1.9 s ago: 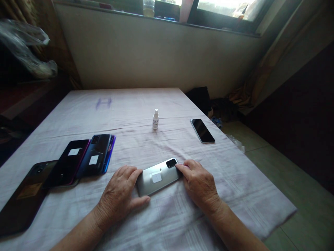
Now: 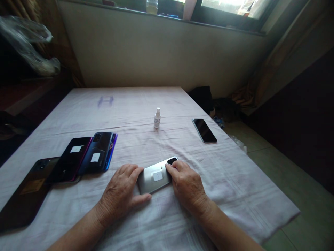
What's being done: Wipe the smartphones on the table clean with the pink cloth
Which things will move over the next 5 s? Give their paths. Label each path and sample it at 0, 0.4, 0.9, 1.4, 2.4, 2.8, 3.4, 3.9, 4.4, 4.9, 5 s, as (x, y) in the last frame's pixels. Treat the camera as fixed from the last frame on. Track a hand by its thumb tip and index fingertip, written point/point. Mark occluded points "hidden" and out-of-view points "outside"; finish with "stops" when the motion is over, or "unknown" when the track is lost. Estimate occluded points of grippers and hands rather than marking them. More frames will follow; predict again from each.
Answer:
pink cloth: (172, 169) (173, 169) (175, 167) hidden hidden (170, 165) (180, 166) (182, 167) (178, 178) (183, 172) (176, 174)
right hand: (172, 172)/(165, 167) (180, 175)/(170, 169) (182, 173)/(172, 168) (185, 165)/(176, 161) (173, 163)/(164, 163) (173, 168)/(167, 167) (187, 172)/(177, 167) (191, 173)/(178, 168) (185, 184)/(173, 180) (191, 179)/(178, 172) (184, 182)/(172, 175)

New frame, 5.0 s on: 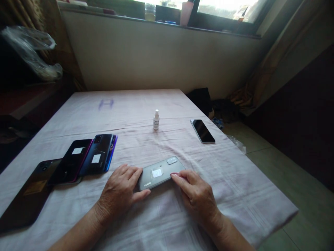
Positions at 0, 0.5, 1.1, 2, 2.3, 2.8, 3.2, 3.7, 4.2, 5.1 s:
pink cloth: (175, 174) (182, 170) (184, 169) (173, 168) (169, 164) (164, 165) (159, 166) (161, 165) (167, 164) (177, 161)
left hand: (149, 187)/(144, 171) (149, 187)/(144, 171) (150, 189)/(145, 173) (147, 189)/(144, 172) (147, 189)/(144, 173) (146, 189)/(144, 172) (147, 188)/(144, 167) (145, 188)/(143, 166) (141, 189)/(143, 168) (138, 187)/(141, 167)
right hand: (183, 181)/(170, 175) (191, 176)/(179, 171) (191, 177)/(179, 170) (177, 174)/(170, 171) (171, 170)/(166, 167) (167, 170)/(161, 168) (163, 171)/(157, 170) (164, 170)/(158, 170) (184, 160)/(174, 159) (183, 164)/(173, 163)

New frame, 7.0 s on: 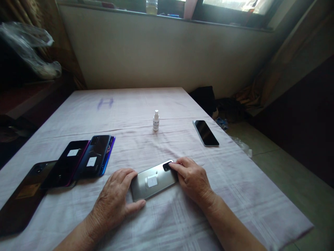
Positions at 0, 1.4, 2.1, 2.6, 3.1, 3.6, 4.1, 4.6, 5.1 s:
silver smartphone: (154, 180) (156, 179) (149, 164) (208, 128) (206, 134) (203, 129) (207, 131) stops
pink cloth: hidden hidden hidden (190, 166) (190, 166) (190, 166) (190, 166) (186, 161) hidden
dark blue smartphone: (94, 156) (94, 156) (94, 156) (94, 156) (94, 156) (94, 156) (97, 156) (97, 160) (77, 155)
left hand: (139, 196)/(137, 175) (141, 194)/(139, 175) (125, 166)/(127, 152) (128, 168)/(128, 153) (128, 170)/(129, 154) (128, 170)/(130, 155) (103, 169)/(90, 157) (103, 174)/(101, 167) (58, 176)/(65, 166)
right hand: (179, 168)/(169, 165) (185, 164)/(177, 159) (171, 160)/(168, 161) (217, 133)/(214, 137) (216, 138)/(214, 140) (203, 138)/(208, 131) (186, 155)/(185, 153) (180, 166)/(176, 155) (178, 161)/(174, 161)

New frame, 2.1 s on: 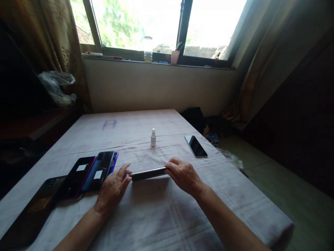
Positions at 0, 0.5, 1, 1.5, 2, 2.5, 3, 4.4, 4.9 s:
silver smartphone: (149, 174) (196, 143) stops
pink cloth: hidden (185, 178) (185, 178) (185, 178) (185, 178) (181, 172) hidden hidden hidden
dark blue smartphone: (100, 170) (100, 170) (100, 170) (100, 170) (102, 171) (103, 174) (90, 167) (146, 188) (148, 187)
left hand: (129, 177)/(130, 165) (131, 180)/(131, 165) (130, 181)/(132, 167) (131, 181)/(133, 168) (108, 183)/(96, 172) (108, 186)/(106, 180) (78, 183)/(81, 176) (134, 202)/(137, 179) (137, 199)/(137, 176)
right hand: (167, 170)/(164, 171) (204, 146)/(203, 150) (205, 151)/(204, 153) (194, 151)/(198, 145) (180, 166)/(180, 165) (176, 177)/(172, 168) (174, 172)/(170, 172) (168, 174)/(164, 176) (168, 174)/(160, 174)

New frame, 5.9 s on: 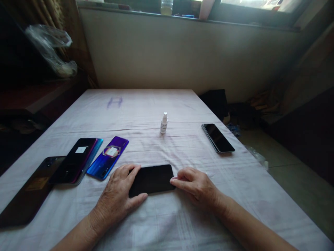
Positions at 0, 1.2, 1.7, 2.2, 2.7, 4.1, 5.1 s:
pink cloth: (174, 178) (170, 184) (171, 185) (173, 172) hidden hidden (169, 182)
left hand: (141, 190)/(141, 167) (136, 190)/(141, 167) (137, 190)/(142, 167) (138, 190)/(142, 167) (137, 189)/(141, 167) (138, 190)/(142, 167) (135, 215)/(141, 177)
right hand: (180, 183)/(171, 182) (174, 189)/(168, 190) (174, 191)/(169, 191) (178, 175)/(169, 175) (175, 165)/(165, 164) (173, 168)/(163, 167) (173, 188)/(165, 183)

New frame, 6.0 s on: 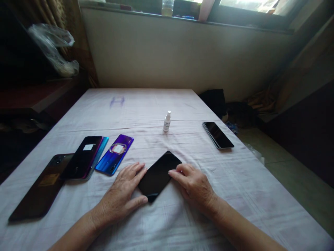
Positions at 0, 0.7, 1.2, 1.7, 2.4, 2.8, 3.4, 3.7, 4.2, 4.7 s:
pink cloth: (173, 171) (178, 161) hidden hidden hidden hidden hidden hidden hidden hidden
left hand: (144, 196)/(148, 170) (147, 202)/(148, 168) (148, 202)/(148, 169) (147, 201)/(148, 168) (147, 202)/(148, 168) (148, 202)/(148, 169) (148, 203)/(149, 168) (147, 201)/(148, 168) stops
right hand: (177, 174)/(169, 173) (182, 167)/(173, 163) (178, 167)/(171, 163) (178, 167)/(170, 162) (174, 167)/(167, 163) (172, 167)/(166, 164) (172, 162)/(166, 159) (171, 162)/(164, 160) (169, 161)/(163, 159) (165, 163)/(160, 161)

